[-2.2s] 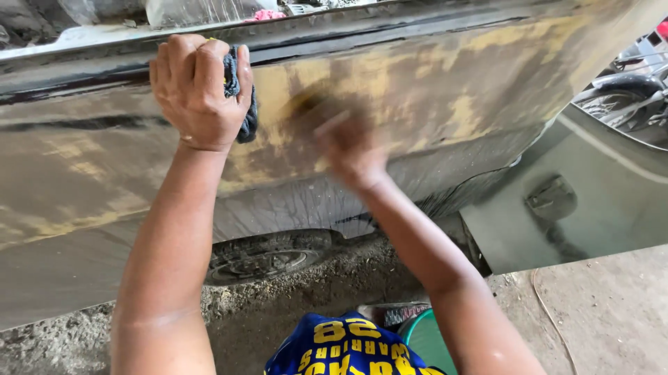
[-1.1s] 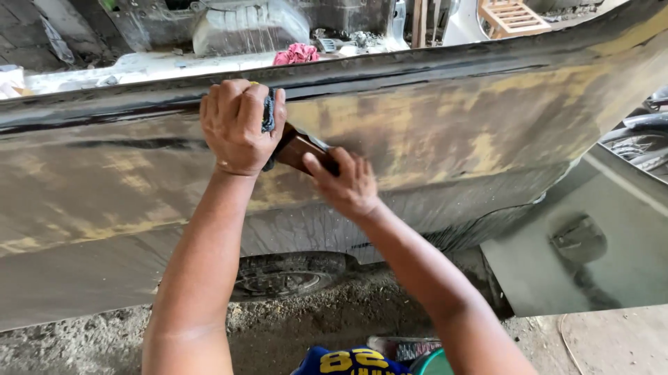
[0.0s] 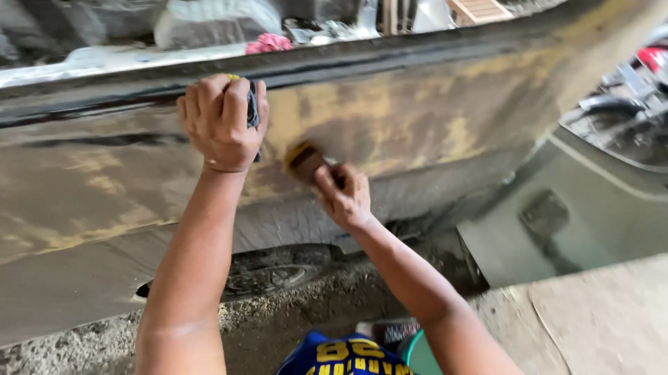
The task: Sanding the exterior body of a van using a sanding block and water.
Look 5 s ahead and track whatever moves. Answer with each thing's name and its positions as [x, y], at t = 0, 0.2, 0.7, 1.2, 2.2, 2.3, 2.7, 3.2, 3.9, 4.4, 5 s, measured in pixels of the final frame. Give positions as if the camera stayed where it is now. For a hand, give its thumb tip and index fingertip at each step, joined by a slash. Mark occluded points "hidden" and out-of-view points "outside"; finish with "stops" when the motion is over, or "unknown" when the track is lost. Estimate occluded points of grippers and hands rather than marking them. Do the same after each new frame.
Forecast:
brown sanding block with sandpaper: [315, 168] [328, 196] [401, 290] [434, 364] [432, 342] [427, 349] [402, 363] [381, 362] [447, 352] stops
dark blue-grey rag: [253, 106] [338, 88] [352, 221] [436, 341] [426, 324] [420, 330] [386, 336] [397, 336] hidden hidden hidden
green plastic bucket: [423, 356] [423, 356] [423, 356] [423, 356] [423, 356] [423, 356] [423, 356] [423, 356] [423, 356] [495, 368] outside
worn grey plastic stool: [389, 332] [389, 332] [389, 332] [389, 332] [389, 332] [389, 332] [389, 332] [389, 332] [389, 332] [540, 337] outside
left hand: [266, 79]/[250, 82] [343, 89]/[344, 87] [372, 224]/[370, 219] [446, 354]/[440, 341] [431, 331]/[428, 312] [425, 336]/[424, 317] [398, 341]/[396, 333] [401, 354]/[407, 344] [409, 284]/[408, 282] [430, 310]/[428, 316] [456, 366]/[451, 354]
right hand: [324, 185]/[325, 167] [331, 220]/[332, 195] [403, 283]/[412, 267] [448, 362]/[444, 348] [439, 333]/[437, 334] [432, 338]/[428, 343] [405, 345]/[411, 354] [385, 348]/[394, 351] outside outside outside

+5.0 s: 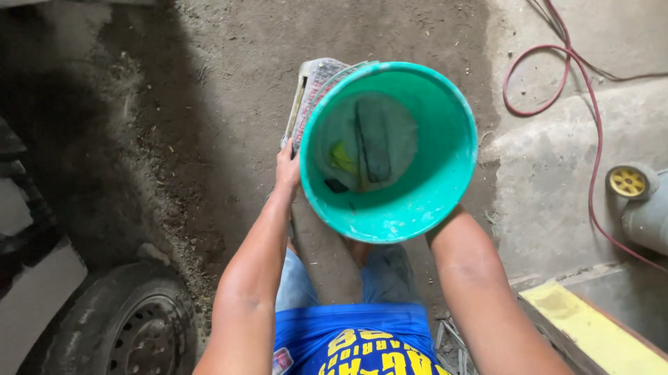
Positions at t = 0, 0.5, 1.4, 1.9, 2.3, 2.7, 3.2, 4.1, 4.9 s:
brown sanding block with sandpaper: [373, 141] [373, 141] [362, 164] [353, 149] [346, 141] [344, 145] [336, 145] [360, 162] [360, 170]
green plastic bucket: [387, 152] [357, 139] stops
worn grey plastic stool: [316, 92] [320, 61] stops
left hand: [305, 146]/[292, 138] [287, 164]/[278, 154] [343, 158]/[339, 151] [335, 151]/[340, 140] [347, 156]/[326, 129] [333, 152]/[329, 134] [327, 145]/[330, 133] [327, 157]/[324, 151] [349, 154]/[341, 149]
right hand: [419, 125]/[408, 125] [425, 144]/[425, 140] [354, 163]/[362, 159] [352, 141]/[347, 138] [355, 140]/[348, 134] [343, 144]/[346, 133] [338, 154]/[342, 143] [352, 146]/[365, 139] [354, 151]/[367, 145]

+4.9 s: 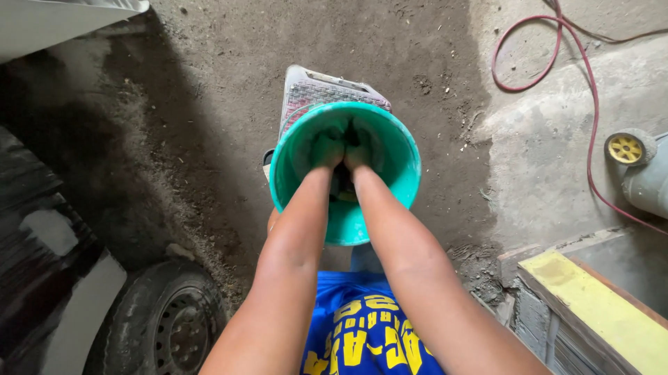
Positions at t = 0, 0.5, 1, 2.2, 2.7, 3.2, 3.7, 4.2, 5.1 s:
brown sanding block with sandpaper: [350, 156] [364, 165] [361, 155] [317, 195] outside hidden hidden hidden hidden
dark blue-grey rag: [330, 141] [360, 155] [312, 146] [292, 207] hidden hidden hidden hidden hidden
left hand: [341, 139]/[334, 134] [363, 151]/[365, 150] [318, 142]/[290, 130] [308, 202]/[293, 194] unknown
right hand: [345, 136]/[358, 128] [369, 149]/[357, 150] [366, 139]/[363, 126] [307, 178]/[285, 183] outside unknown

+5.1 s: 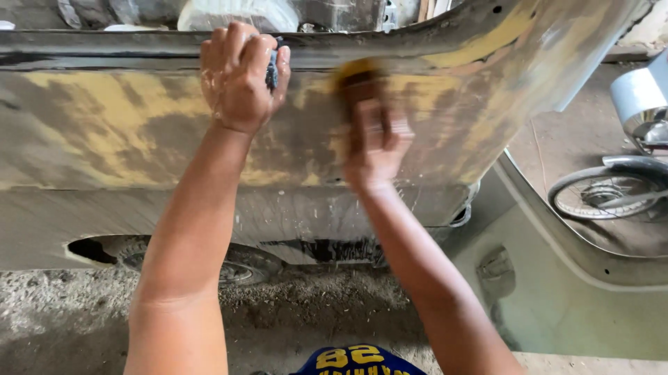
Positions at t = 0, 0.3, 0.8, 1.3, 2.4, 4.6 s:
brown sanding block with sandpaper: [363, 102] [332, 118] [332, 119] [333, 124] [374, 90] [379, 182]
dark blue-grey rag: [272, 69] [200, 50] [191, 52] [198, 52] [230, 120] [324, 84]
left hand: [275, 50]/[266, 50] [211, 44]/[202, 42] [202, 48]/[188, 42] [204, 45]/[188, 36] [249, 114]/[233, 112] [339, 83]/[325, 79]
right hand: [358, 126]/[361, 110] [323, 138]/[318, 124] [328, 144]/[327, 134] [329, 137]/[339, 129] [354, 128]/[351, 108] [378, 177]/[375, 166]

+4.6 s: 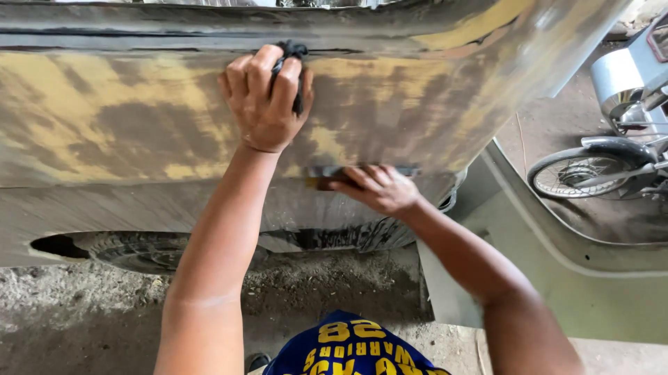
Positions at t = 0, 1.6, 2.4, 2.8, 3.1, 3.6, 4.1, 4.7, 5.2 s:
brown sanding block with sandpaper: [357, 176] [416, 70] [375, 151] [360, 158] [510, 39] [401, 76] [375, 127] [467, 46] [505, 43]
dark blue-grey rag: [293, 69] [306, 65] [285, 60] [278, 49] [277, 44] [276, 57] [282, 57] [283, 57] [275, 59]
left hand: [310, 68]/[294, 64] [315, 53]/[308, 43] [288, 48]/[280, 37] [292, 41]/[276, 41] [291, 45]/[275, 39] [294, 48]/[275, 45] [300, 50]/[280, 46] [301, 56]/[283, 51] [292, 56]/[274, 56]
right hand: [356, 171]/[352, 159] [461, 92]/[448, 80] [380, 161]/[360, 151] [364, 169]/[349, 162] [466, 59]/[494, 37] [396, 93]/[425, 61] [373, 146]/[368, 151] [429, 81]/[438, 71] [464, 81]/[479, 63]

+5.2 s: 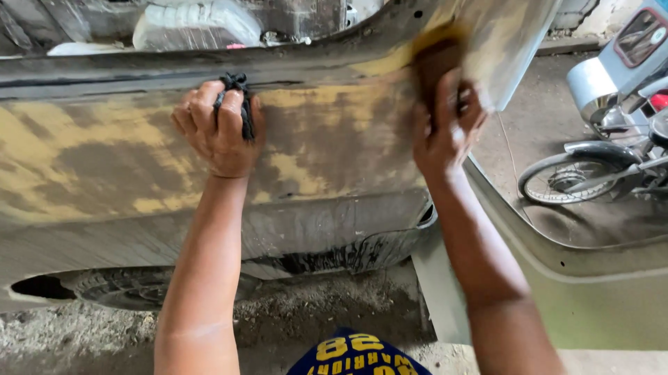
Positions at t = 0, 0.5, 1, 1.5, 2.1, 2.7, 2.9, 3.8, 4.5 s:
brown sanding block with sandpaper: [443, 71] [448, 74] [394, 172] [391, 191] [389, 179] [393, 161] [396, 135] [446, 58] [401, 175]
dark blue-grey rag: [239, 100] [247, 107] [403, 90] hidden hidden [319, 77] [304, 111] [301, 114] [298, 114]
left hand: [255, 96]/[238, 97] [264, 99]/[248, 102] [406, 94]/[404, 90] [530, 27]/[517, 24] unknown
right hand: [414, 106]/[421, 90] [428, 110]/[459, 95] [396, 181]/[383, 177] [389, 199]/[379, 189] [392, 190]/[376, 182] [405, 162]/[396, 156] [414, 141]/[406, 132] [439, 94]/[454, 66] [411, 172]/[409, 164]

